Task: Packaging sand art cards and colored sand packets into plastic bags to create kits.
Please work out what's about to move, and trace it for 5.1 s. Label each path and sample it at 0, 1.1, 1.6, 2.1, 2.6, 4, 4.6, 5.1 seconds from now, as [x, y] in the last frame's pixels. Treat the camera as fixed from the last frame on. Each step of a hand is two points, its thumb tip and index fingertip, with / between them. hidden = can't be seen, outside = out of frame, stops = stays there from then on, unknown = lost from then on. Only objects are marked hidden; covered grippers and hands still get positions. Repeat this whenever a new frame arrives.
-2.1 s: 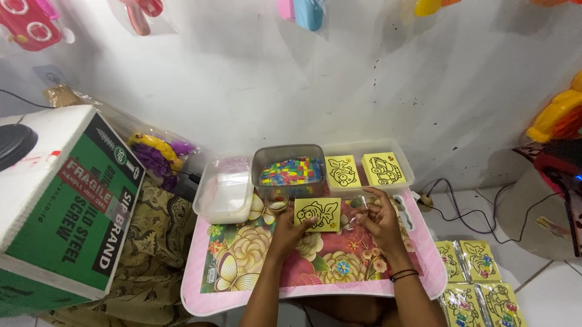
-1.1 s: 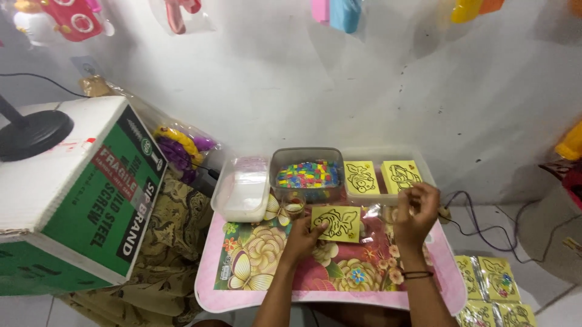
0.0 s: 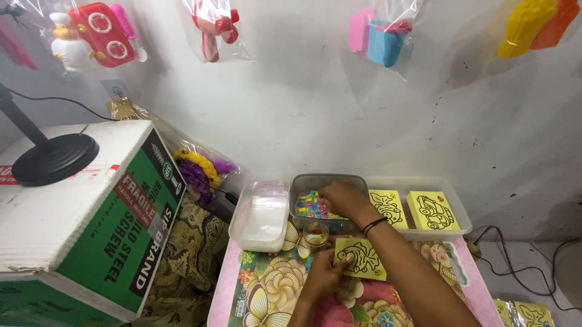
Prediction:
yellow fish card in clear plastic bag: [360, 258] [357, 256] [355, 254] [362, 259] [364, 262] [367, 277] [372, 275] [375, 277]
bunch of colored sand packets: hidden [420, 235] [393, 253] [378, 254] [380, 258] [363, 267] [367, 261] [365, 261]
left hand: [351, 259]/[353, 261] [346, 255]/[345, 263] [344, 254]/[346, 259] [352, 262]/[350, 271] [356, 263]/[352, 276] [364, 277]/[353, 284] [362, 273]/[358, 280] [360, 273]/[362, 277]
right hand: [325, 201]/[324, 197] [431, 241]/[444, 230] [405, 254]/[410, 234] [392, 259]/[400, 236] [389, 262]/[389, 243] [382, 274]/[385, 270] [393, 261]/[387, 270] [381, 272]/[382, 263]

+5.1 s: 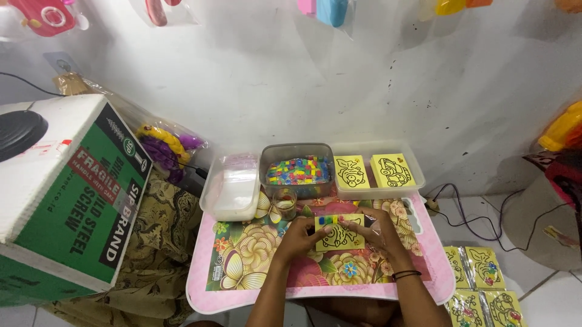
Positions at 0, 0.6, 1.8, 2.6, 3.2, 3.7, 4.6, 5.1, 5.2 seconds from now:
yellow fish card in clear plastic bag: [339, 233] [338, 234] [329, 220] [325, 224] [334, 220] stops
bunch of colored sand packets: [330, 220] [327, 221] [314, 210] stops
left hand: [326, 231]/[328, 235] [326, 229]/[326, 237] [315, 217]/[319, 223] [323, 220]/[315, 234] [317, 220]/[314, 231] [320, 220]/[317, 231] [318, 216]/[321, 226] [315, 217]/[321, 219] [315, 217]/[321, 219]
right hand: [344, 227]/[346, 220] [344, 227]/[348, 224] [385, 202]/[381, 205] [321, 197]/[320, 198] [289, 211]/[289, 209] [334, 198]/[337, 197] [401, 219]/[404, 220] [410, 227]/[411, 233] [410, 228]/[408, 233]

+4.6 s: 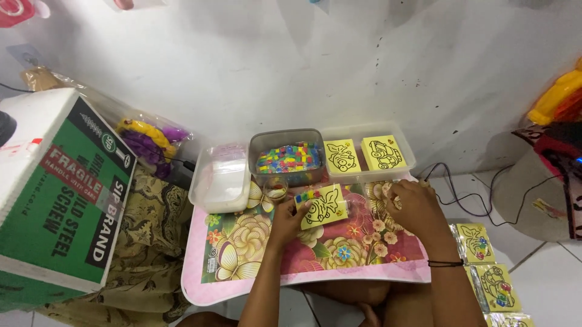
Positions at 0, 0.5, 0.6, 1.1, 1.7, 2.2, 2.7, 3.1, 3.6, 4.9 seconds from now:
yellow fish card in clear plastic bag: [323, 206] [321, 205] [322, 206] [321, 205] [321, 207] [322, 214] [320, 208] [320, 205] [341, 213] [340, 225]
bunch of colored sand packets: [307, 195] [307, 194] [307, 195] [307, 195] [306, 195] [307, 201] [304, 197] [306, 196] [335, 223] [339, 239]
right hand: [391, 201]/[394, 201] [401, 208]/[402, 214] [401, 209]/[399, 214] [388, 206]/[386, 200] [372, 205]/[369, 202] [338, 217]/[338, 210] [373, 186]/[344, 198] [344, 223]/[339, 193] [356, 198]/[380, 170] [349, 207]/[348, 203]

